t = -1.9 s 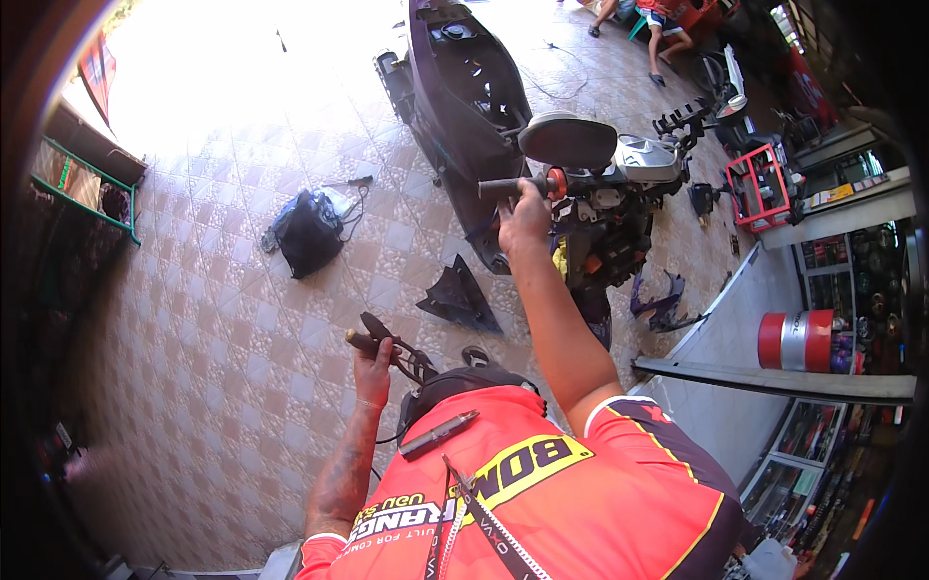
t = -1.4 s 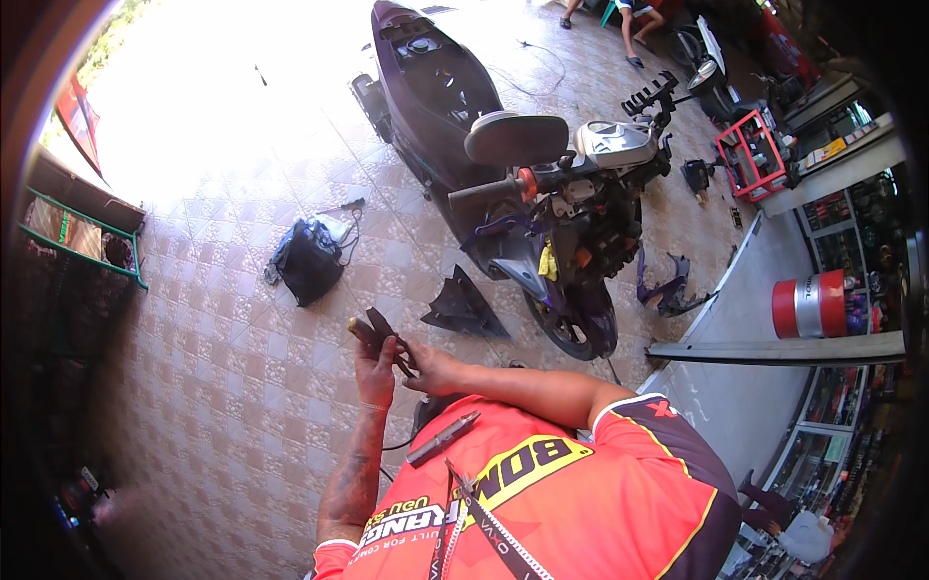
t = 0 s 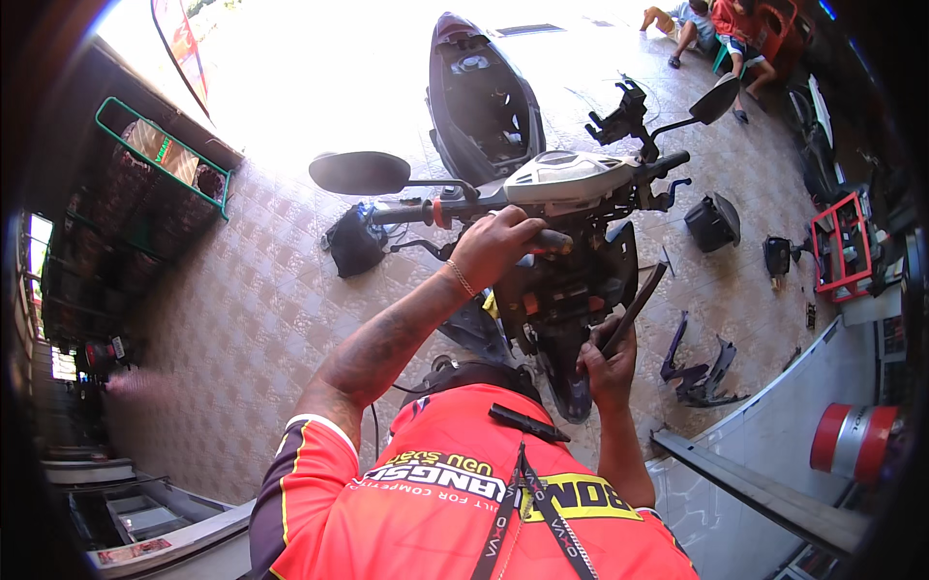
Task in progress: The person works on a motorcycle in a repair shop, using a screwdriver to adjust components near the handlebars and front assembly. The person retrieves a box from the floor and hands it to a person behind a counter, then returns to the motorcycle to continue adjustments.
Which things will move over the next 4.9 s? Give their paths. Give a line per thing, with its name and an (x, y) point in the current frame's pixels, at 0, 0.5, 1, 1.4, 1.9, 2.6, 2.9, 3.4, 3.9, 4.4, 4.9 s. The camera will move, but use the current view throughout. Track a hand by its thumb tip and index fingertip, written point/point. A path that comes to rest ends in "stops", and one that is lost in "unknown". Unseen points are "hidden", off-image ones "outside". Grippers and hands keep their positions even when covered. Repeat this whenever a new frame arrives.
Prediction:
large dark pliers: (624, 322) (622, 304) (622, 287) (583, 264) (577, 264) (575, 265) (568, 271) (578, 266) (575, 267) (581, 264) (606, 266)
right hand: (584, 349)/(605, 319) (581, 334)/(601, 308) (582, 321)/(601, 304) (561, 298)/(574, 285) (558, 294)/(569, 284) (551, 293)/(561, 278) (548, 295)/(558, 279) (559, 292)/(568, 287) (562, 288)/(572, 281) (562, 290)/(570, 276) (562, 294)/(574, 287)

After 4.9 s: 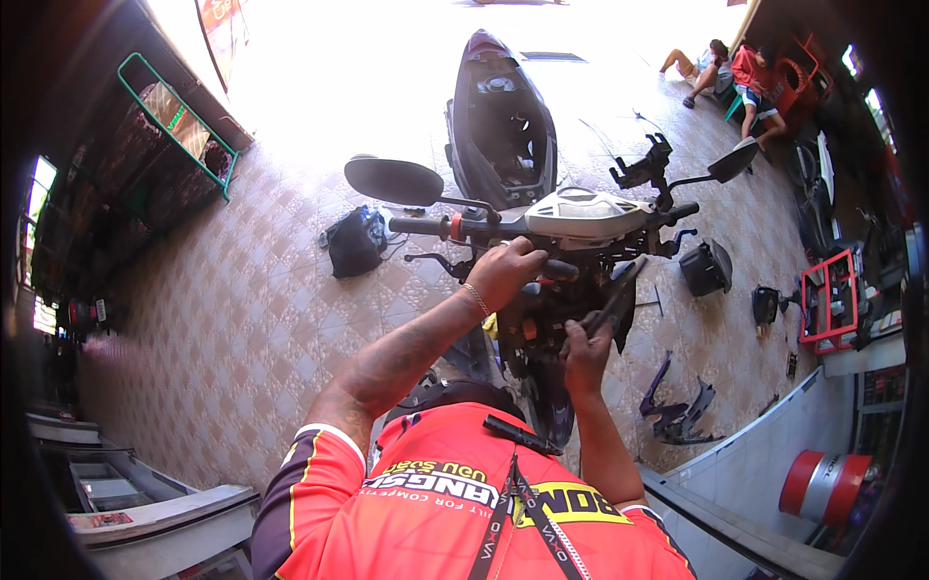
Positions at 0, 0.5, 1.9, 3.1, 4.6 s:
large dark pliers: (611, 303) (614, 295) (599, 451) (519, 507) (532, 456)
black screwdriver with yellow-tipped handle: (557, 270) (563, 272) (561, 463) (496, 496) hidden
left hand: (535, 272)/(544, 256) (537, 273)/(549, 258) (449, 249)/(447, 218) (438, 211)/(435, 187) (555, 226)/(554, 213)
right hand: (567, 325)/(578, 319) (570, 305)/(588, 302) (555, 461)/(574, 462) (505, 501)/(501, 510) (527, 463)/(534, 471)

